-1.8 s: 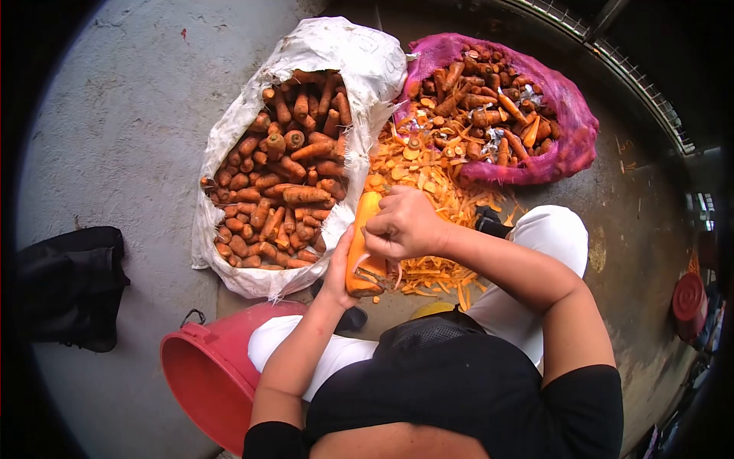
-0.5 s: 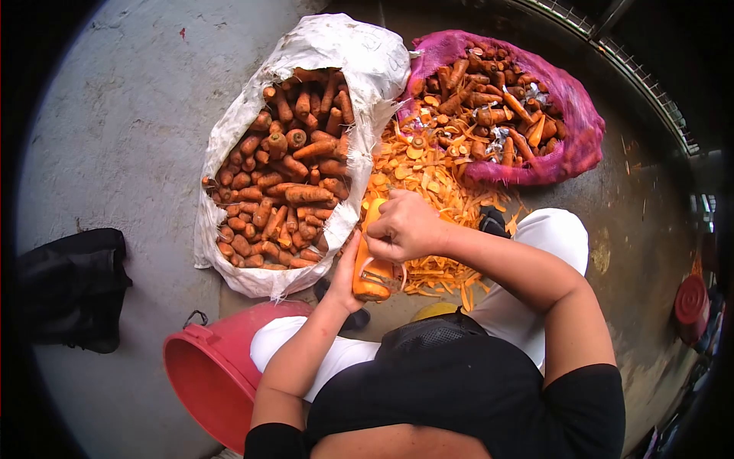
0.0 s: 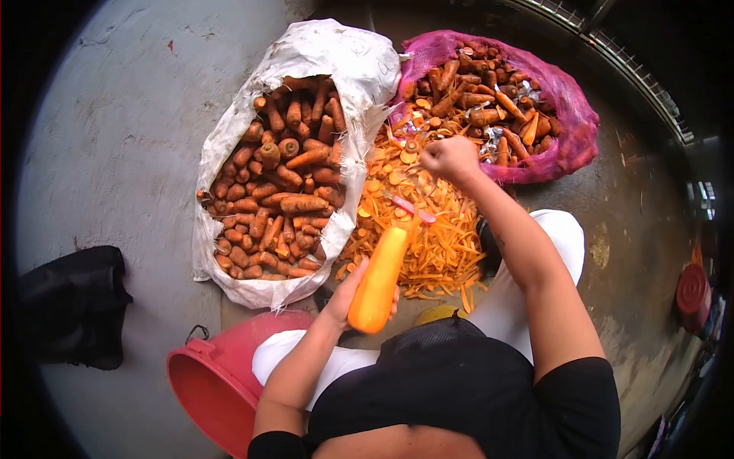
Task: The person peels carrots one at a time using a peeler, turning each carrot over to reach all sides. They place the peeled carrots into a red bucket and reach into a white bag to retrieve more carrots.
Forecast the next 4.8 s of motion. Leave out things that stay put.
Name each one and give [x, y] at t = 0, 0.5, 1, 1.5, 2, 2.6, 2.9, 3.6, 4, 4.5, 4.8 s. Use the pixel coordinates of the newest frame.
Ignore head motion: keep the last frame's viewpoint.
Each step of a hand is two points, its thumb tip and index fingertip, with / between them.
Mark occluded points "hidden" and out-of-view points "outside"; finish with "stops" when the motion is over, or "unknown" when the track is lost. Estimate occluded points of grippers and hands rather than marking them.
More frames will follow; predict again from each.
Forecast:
large peeled carrot: [378, 281] [345, 258] [337, 252] [322, 240] [329, 259] [347, 264] [315, 246] [308, 256] [305, 267] [304, 262] [300, 260]
pink Y-shaped peeler: [424, 158] [398, 221] stops
red-handled knife: [411, 208] [411, 208] [411, 208] [408, 199] [374, 206] [353, 209] [351, 219] [351, 261] [337, 278] [337, 271] [337, 268]
left hand: [359, 258]/[397, 266] [322, 242]/[357, 243] [321, 243]/[335, 237] [307, 230]/[322, 227] [318, 267]/[321, 241] [375, 283]/[352, 250] [334, 257]/[301, 231] [320, 267]/[288, 246] [312, 276]/[290, 263] [304, 273]/[289, 257] [300, 270]/[285, 255]
right hand: [424, 154]/[432, 163] [396, 227]/[413, 222] [415, 215]/[421, 206] [415, 215]/[425, 196] [370, 226]/[368, 227] [371, 229]/[361, 224] [369, 240]/[376, 231] [360, 271]/[367, 266] [351, 288]/[359, 287] [349, 282]/[360, 278] [348, 279]/[361, 278]

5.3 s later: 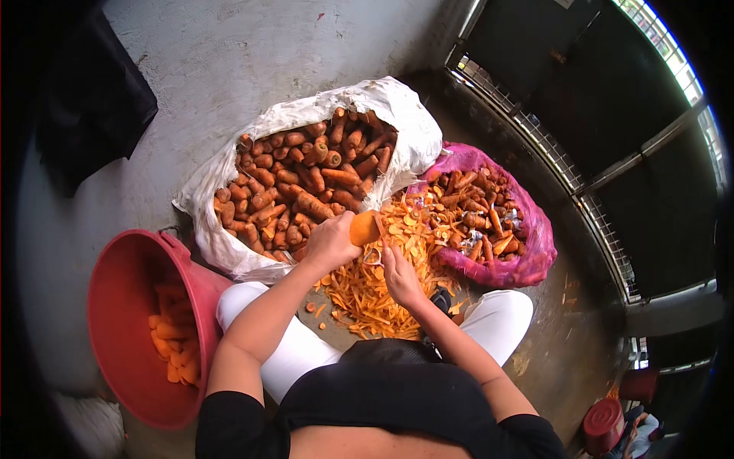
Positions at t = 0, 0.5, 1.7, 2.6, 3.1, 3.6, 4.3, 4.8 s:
large peeled carrot: [356, 232] [362, 232] [364, 233] [366, 239] [371, 251] [375, 260] [379, 267] [374, 257]
red-handled knife: [383, 240] [387, 240] [389, 241] [394, 246] [400, 252] [404, 255] [407, 257] [401, 238]
left hand: [356, 245]/[350, 225] [369, 249]/[358, 227] [371, 250]/[359, 230] [377, 256]/[370, 236] [384, 269]/[386, 248] [383, 274]/[391, 256] [369, 270]/[393, 278] [360, 244]/[378, 262]
right hand: [386, 249]/[386, 257] [389, 248]/[390, 257] [392, 251]/[393, 261] [399, 254]/[397, 258] [405, 264]/[408, 266] [410, 269]/[413, 269] [416, 270]/[414, 265] [410, 248]/[404, 245]

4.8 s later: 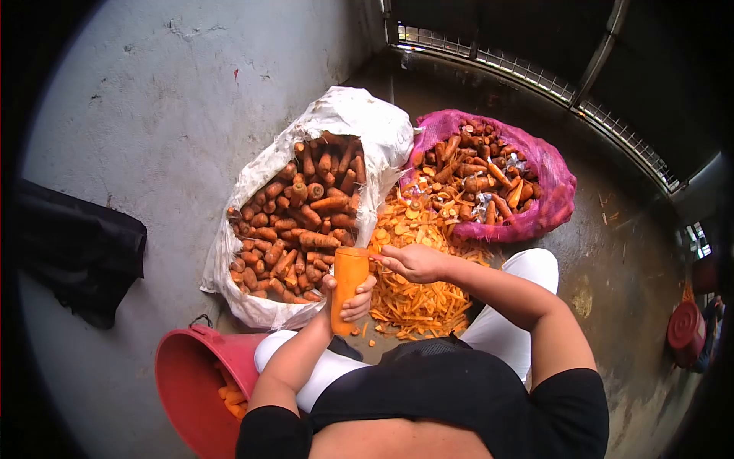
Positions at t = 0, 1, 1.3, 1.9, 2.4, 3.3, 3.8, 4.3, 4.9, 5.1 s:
large peeled carrot: [349, 288] [365, 253] [360, 254] [349, 252] [345, 270] [342, 259] [342, 261] [348, 261] [320, 244] [332, 249]
red-handled knife: [374, 256] [396, 236] [395, 243] [388, 247] [377, 259] [372, 263] [370, 261] [374, 260] [390, 241] [394, 236]
left hand: [329, 282]/[356, 290] [380, 271]/[356, 237] [358, 268]/[349, 247] [338, 259]/[335, 232] [340, 279]/[334, 260] [330, 265]/[330, 249] [338, 271]/[332, 255] [344, 272]/[337, 252] [337, 250]/[329, 234] [346, 253]/[342, 241]
right hand: [383, 263]/[382, 259] [378, 250]/[382, 239] [385, 253]/[385, 243] [370, 256]/[377, 245] [369, 265]/[370, 255] [375, 271]/[376, 282] [369, 269]/[376, 275] [374, 267]/[381, 274] [391, 252]/[400, 258] [390, 236]/[391, 242]

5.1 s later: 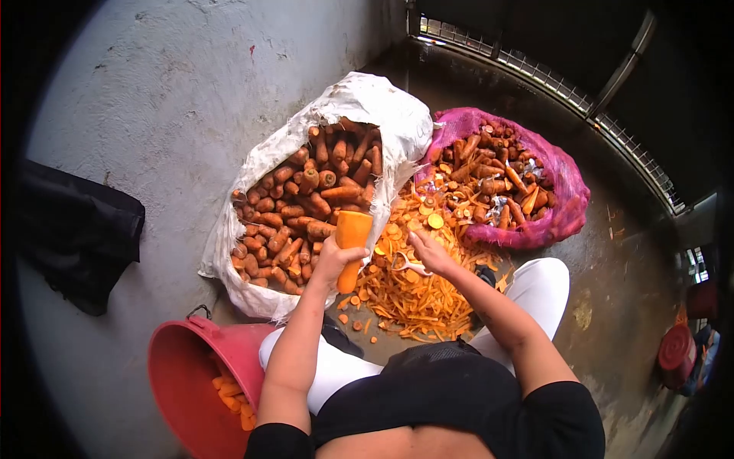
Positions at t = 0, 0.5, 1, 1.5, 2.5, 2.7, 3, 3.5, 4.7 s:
large peeled carrot: [351, 247] [370, 265] [365, 268] [363, 269] [373, 281] [368, 278] [368, 277] [373, 277] [376, 256]
red-handled knife: [413, 235] [403, 252] [397, 252] [420, 242] [404, 256] [431, 225] [396, 260] [398, 266] [418, 224]
left hand: [366, 252]/[362, 239] [381, 276]/[386, 259] [377, 280]/[383, 263] [371, 281]/[381, 261] [372, 301]/[394, 283] [365, 300]/[389, 281] [360, 300]/[388, 286] [366, 301]/[395, 275] [388, 266]/[365, 243]
right hand: [409, 235]/[408, 240] [410, 260]/[418, 260] [402, 261]/[412, 261] [419, 242]/[420, 249] [409, 258]/[415, 256] [428, 226]/[432, 231] [406, 258]/[413, 257] [408, 264]/[419, 264] [414, 224]/[408, 237]

